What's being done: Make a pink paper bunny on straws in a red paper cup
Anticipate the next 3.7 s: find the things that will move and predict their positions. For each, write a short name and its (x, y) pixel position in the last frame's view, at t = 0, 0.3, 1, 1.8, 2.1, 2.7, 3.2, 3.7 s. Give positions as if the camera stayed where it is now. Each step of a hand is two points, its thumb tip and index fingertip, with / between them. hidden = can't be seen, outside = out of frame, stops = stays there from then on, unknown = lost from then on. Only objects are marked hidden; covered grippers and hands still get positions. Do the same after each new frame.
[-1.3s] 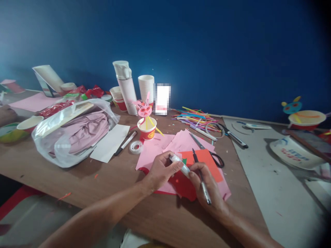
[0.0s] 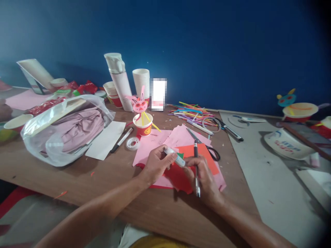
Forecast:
white translucent glue tube: (175, 157) (176, 159) (176, 160) (195, 149) (190, 153) (184, 158) (179, 160) (125, 140)
black and silver pen: (197, 170) (198, 170) (194, 171) (211, 162) (208, 164) (202, 169) (194, 175) (194, 175)
left hand: (178, 154)/(174, 156) (179, 155)/(175, 158) (180, 155)/(173, 161) (145, 138)/(149, 134) (145, 136)/(147, 136) (174, 158)/(176, 157) (183, 164)/(185, 162) (128, 142)/(127, 141)
right hand: (187, 168)/(187, 167) (187, 166)/(188, 165) (184, 169)/(184, 167) (198, 159)/(202, 159) (194, 162)/(198, 161) (190, 165)/(193, 164) (182, 172)/(185, 175) (184, 173)/(182, 171)

